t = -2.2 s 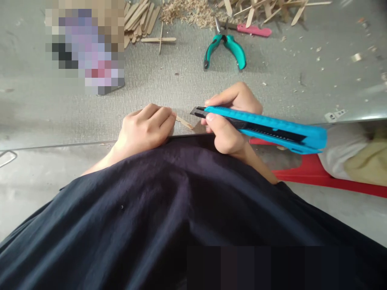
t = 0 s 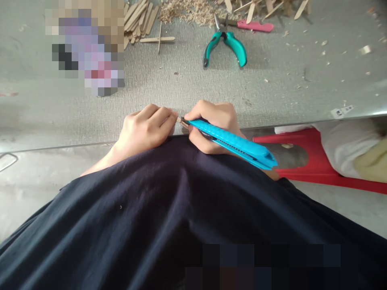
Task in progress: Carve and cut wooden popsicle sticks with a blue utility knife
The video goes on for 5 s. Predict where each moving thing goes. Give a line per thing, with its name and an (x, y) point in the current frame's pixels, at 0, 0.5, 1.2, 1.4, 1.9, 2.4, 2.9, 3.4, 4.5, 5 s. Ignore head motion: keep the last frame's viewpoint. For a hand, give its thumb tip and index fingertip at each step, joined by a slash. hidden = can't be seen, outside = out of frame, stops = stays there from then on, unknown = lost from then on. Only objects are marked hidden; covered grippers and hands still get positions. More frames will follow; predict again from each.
blue utility knife: (230, 143) (231, 144) (236, 132) (235, 132) (235, 132) (233, 132) (229, 140) (232, 140) (253, 137) (235, 132)
right hand: (187, 134)/(189, 128) (188, 134)/(190, 129) (188, 123)/(189, 123) (187, 123)/(190, 123) (187, 124)/(189, 123) (188, 125)/(190, 123) (189, 127)/(190, 125) (190, 132)/(191, 126) (195, 128)/(201, 125) (188, 125)/(191, 122)

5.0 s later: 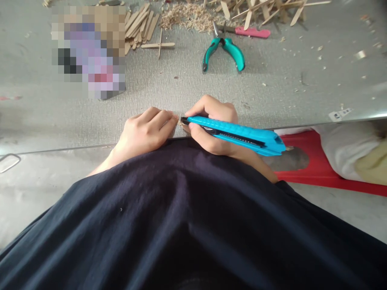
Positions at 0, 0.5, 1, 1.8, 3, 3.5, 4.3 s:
blue utility knife: (234, 135) (233, 137) (233, 137) (232, 138) (248, 141) (222, 132) (236, 137)
left hand: (170, 126)/(174, 122) (170, 124)/(173, 121) (168, 125)/(174, 122) (169, 125)/(174, 122) (171, 128)/(175, 123) (169, 129)/(174, 127) (171, 132)/(181, 116)
right hand: (188, 128)/(191, 126) (188, 129)/(191, 126) (188, 128)/(189, 127) (189, 128)/(190, 126) (197, 127)/(198, 126) (187, 115)/(187, 111) (186, 129)/(186, 120)

